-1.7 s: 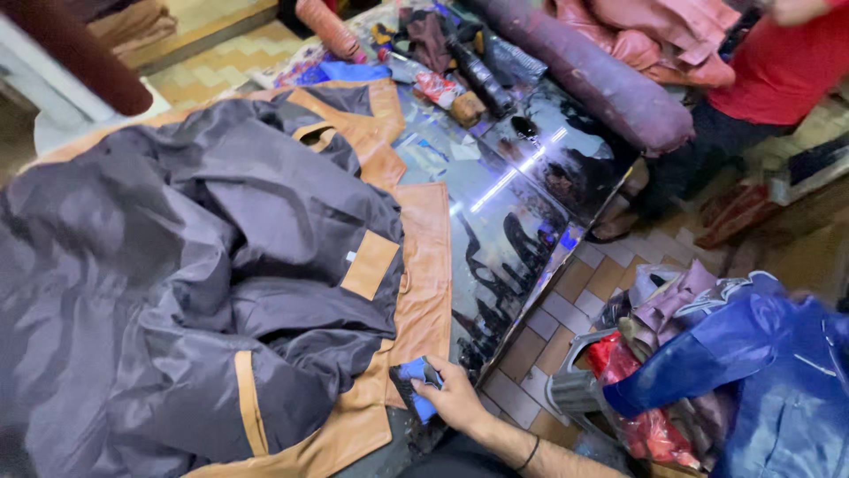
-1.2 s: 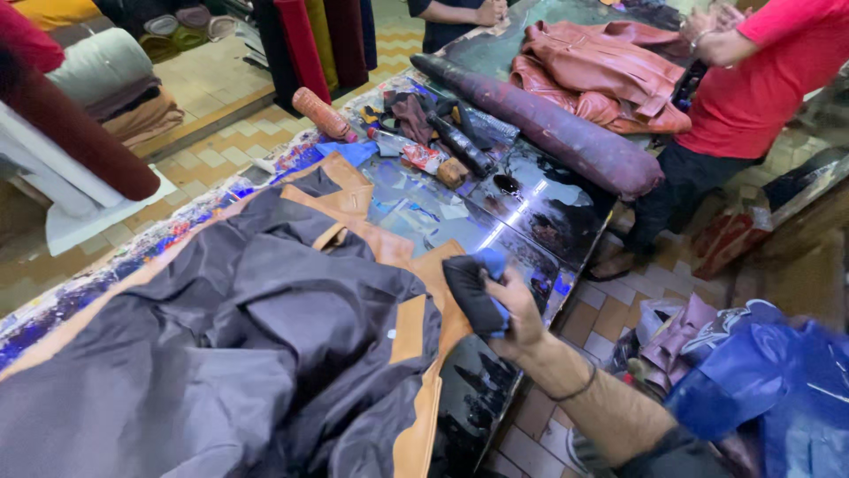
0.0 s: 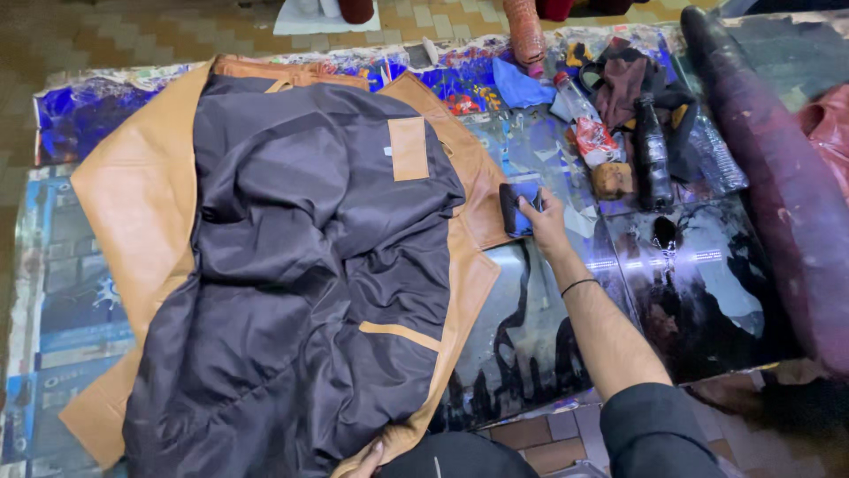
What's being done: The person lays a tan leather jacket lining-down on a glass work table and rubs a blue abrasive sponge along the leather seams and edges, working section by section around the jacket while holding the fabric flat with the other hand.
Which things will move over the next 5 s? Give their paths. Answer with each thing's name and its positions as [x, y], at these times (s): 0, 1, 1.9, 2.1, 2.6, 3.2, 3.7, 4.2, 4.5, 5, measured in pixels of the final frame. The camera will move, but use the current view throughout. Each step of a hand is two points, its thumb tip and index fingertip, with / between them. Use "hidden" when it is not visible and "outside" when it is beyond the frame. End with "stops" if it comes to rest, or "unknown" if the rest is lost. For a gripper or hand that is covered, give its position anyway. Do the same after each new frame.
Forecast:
tan leather jacket with dark lining: [279, 266] [271, 262] [272, 247] [279, 248] [280, 246] [282, 239] [285, 251] [282, 238] stops
blue and black sponge pad: [520, 208] [486, 216] [489, 231] [498, 230] [480, 226] [489, 230] [470, 212] [487, 249] [473, 235] [494, 262]
left hand: [366, 424]/[368, 424] [430, 226]/[408, 217] [434, 228]/[442, 211] [443, 226]/[449, 207] [446, 219]/[451, 201] [444, 230]/[454, 209] [435, 227]/[440, 196] [443, 282]/[436, 255] [438, 289]/[433, 259] [441, 291]/[439, 261]
right hand: [517, 198]/[519, 189] [496, 209]/[497, 198] [486, 223]/[496, 216] [490, 235]/[499, 219] [479, 234]/[473, 218] [502, 242]/[485, 219] [476, 221]/[464, 206] [497, 256]/[483, 245] [477, 249]/[462, 240] [504, 269]/[490, 259]

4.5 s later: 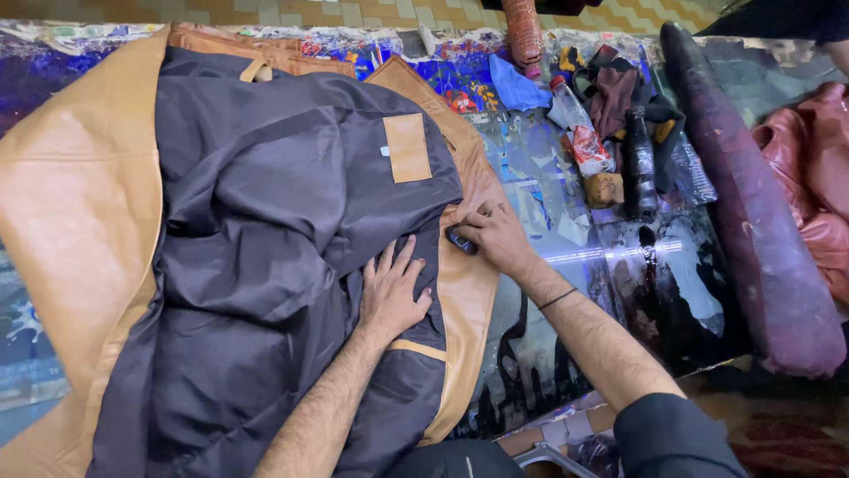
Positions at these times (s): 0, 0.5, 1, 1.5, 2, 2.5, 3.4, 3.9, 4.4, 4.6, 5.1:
tan leather jacket with dark lining: [259, 246] [259, 246] [259, 246] [259, 246] [259, 246] [259, 246] [259, 246] [259, 246] [259, 246] [259, 246] [280, 188]
blue and black sponge pad: [463, 238] [483, 266] [473, 266] [461, 269] [482, 267] [492, 258] [658, 282] [675, 322] [674, 298] [637, 339] [642, 320]
left hand: [427, 294]/[421, 263] [429, 296]/[427, 265] [429, 310]/[428, 285] [407, 307]/[411, 267] [404, 306]/[411, 269] [399, 295]/[402, 264] [409, 237]/[397, 202] [412, 227]/[397, 194] [411, 204]/[396, 170] [410, 204]/[395, 169] [428, 289]/[413, 254]
right hand: [467, 253]/[451, 242] [493, 272]/[479, 262] [480, 279]/[468, 266] [468, 283]/[455, 270] [484, 286]/[473, 273] [491, 277]/[478, 264] [657, 283]/[665, 277] [669, 322]/[678, 317] [664, 302]/[669, 296] [655, 335]/[639, 316] [641, 331]/[636, 312]

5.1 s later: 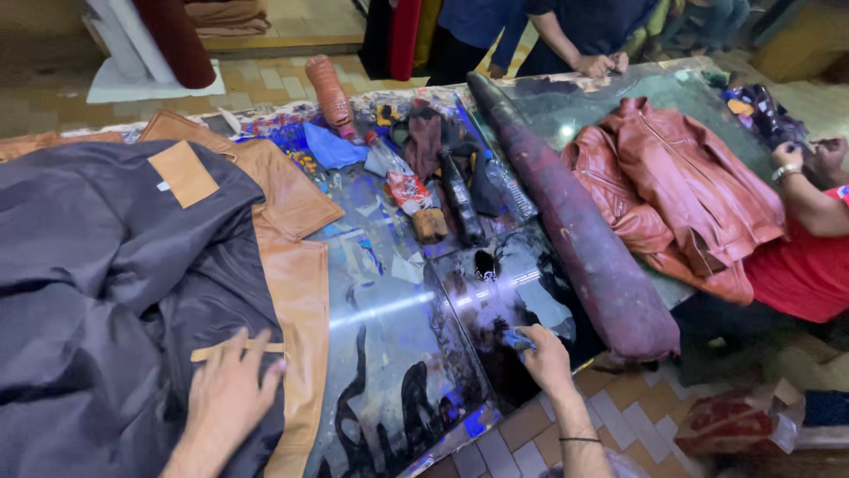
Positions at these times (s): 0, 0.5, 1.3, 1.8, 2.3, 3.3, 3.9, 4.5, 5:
tan leather jacket with dark lining: [73, 292] [39, 377] [11, 416] [3, 423] [2, 386] outside [0, 353] [2, 363] [4, 344]
blue and black sponge pad: [517, 340] [508, 327] [313, 272] [325, 292] [340, 297] [349, 311] [344, 296] [345, 308] [360, 358]
left hand: [277, 361]/[260, 327] [259, 399]/[255, 365] outside [312, 456]/[322, 417] [316, 463]/[293, 402] [311, 385]/[296, 330] [292, 364]/[274, 324] [249, 321]/[241, 321] [256, 309]/[248, 312]
right hand: [519, 351]/[510, 333] [505, 334]/[509, 324] [320, 263]/[311, 250] [336, 285]/[326, 268] [352, 293]/[337, 275] [357, 305]/[353, 283] [355, 287]/[340, 269] [357, 303]/[352, 286] [363, 353]/[365, 339]

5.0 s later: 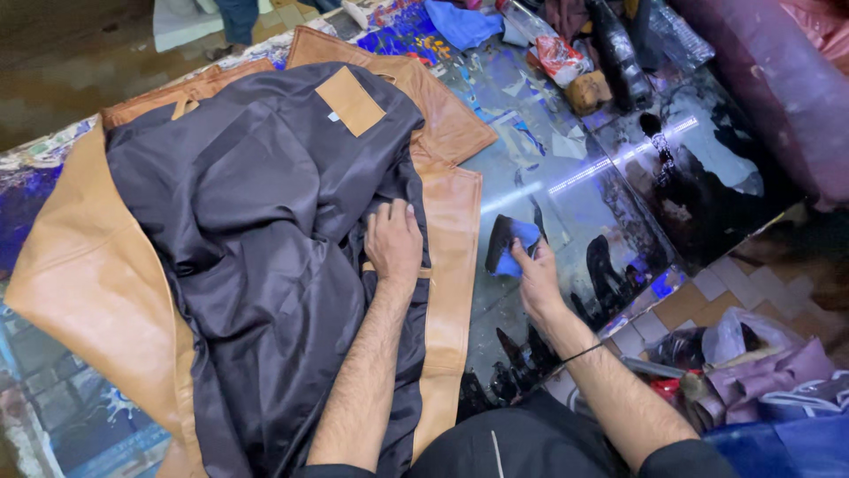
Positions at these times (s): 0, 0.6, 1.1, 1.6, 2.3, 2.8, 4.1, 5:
blue and black sponge pad: [511, 246] [471, 229] [458, 199] [493, 205] [469, 250] [467, 270] [449, 268] [454, 328]
left hand: [411, 209]/[404, 213] [411, 213]/[406, 215] [410, 212]/[406, 215] [410, 216]/[404, 220] [414, 215]/[406, 215] [426, 248]/[415, 250] [416, 275]/[410, 277] [418, 324]/[397, 316]
right hand: [514, 240]/[512, 227] [477, 241]/[470, 224] [455, 211]/[448, 196] [495, 228]/[482, 211] [498, 241]/[473, 231] [486, 283]/[463, 273] [458, 294]/[441, 285] [484, 314]/[456, 304]

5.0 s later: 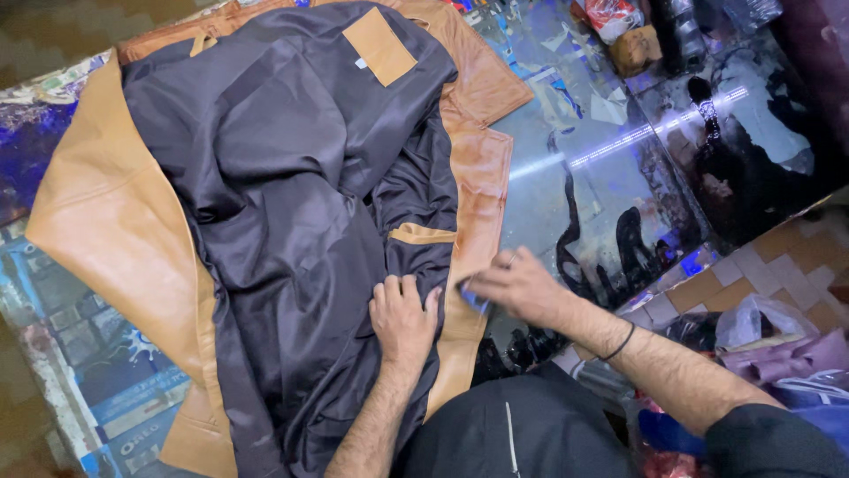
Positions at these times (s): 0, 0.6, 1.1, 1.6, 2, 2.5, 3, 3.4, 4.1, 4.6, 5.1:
tan leather jacket with dark lining: [285, 212] [283, 222] [297, 239] [309, 239] [309, 238] [317, 244] [319, 248] [317, 252] [296, 240] [282, 232] [275, 217]
blue and black sponge pad: [472, 293] [460, 290] [485, 235] [479, 224] [475, 241] [494, 246] [464, 283] [465, 303] [481, 302] [489, 253] [478, 284]
left hand: [437, 288]/[416, 279] [435, 282]/[427, 279] [455, 310]/[454, 289] [444, 283]/[440, 262] [443, 282]/[438, 262] [431, 289]/[431, 281] [427, 288]/[429, 280] [430, 289]/[429, 280] [432, 297]/[426, 293] [425, 301]/[419, 298] [413, 303]/[405, 300]
right hand: [504, 282]/[477, 270] [479, 280]/[457, 270] [504, 240]/[477, 230] [486, 237]/[467, 228] [495, 232]/[473, 226] [505, 267]/[478, 259] [477, 291]/[456, 288] [480, 311]/[460, 309] [492, 309]/[471, 303] [501, 265]/[484, 257] [492, 297]/[477, 292]

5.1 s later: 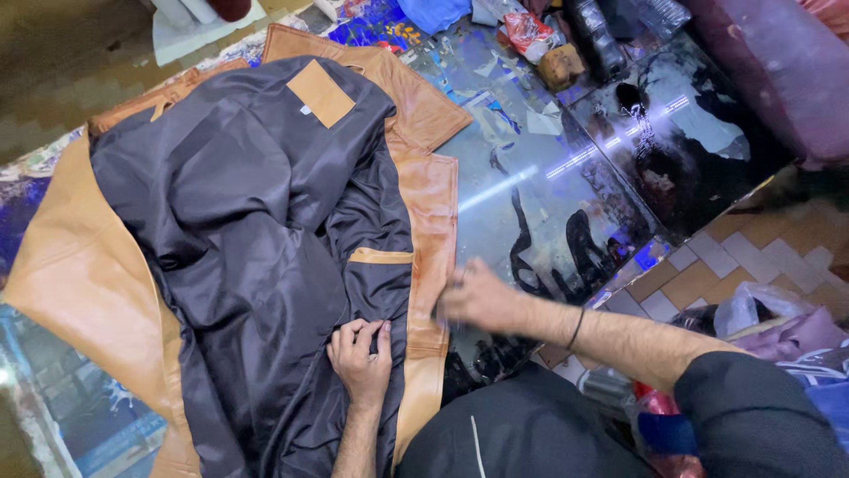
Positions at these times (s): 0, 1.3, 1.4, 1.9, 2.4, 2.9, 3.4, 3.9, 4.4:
tan leather jacket with dark lining: [245, 259] [269, 213] [270, 209] [302, 204] [297, 218] [260, 266] [274, 255] [281, 241] [249, 217]
blue and black sponge pad: [447, 301] [676, 137] [655, 116] [673, 187] [648, 181] [663, 190] [651, 178] [436, 192] [400, 203]
left hand: [387, 327]/[379, 325] [390, 235]/[381, 231] [390, 229]/[381, 226] [387, 197]/[378, 200] [413, 219]/[404, 201] [433, 207]/[426, 195] [422, 156]/[404, 138] [443, 346]/[414, 332] [303, 345]/[276, 318]
right hand: [462, 313]/[447, 309] [669, 140]/[680, 130] [655, 120]/[667, 107] [677, 182]/[684, 172] [676, 185]/[659, 174] [662, 193]/[659, 184] [646, 176]/[641, 166] [450, 173]/[423, 172] [412, 191]/[396, 178]

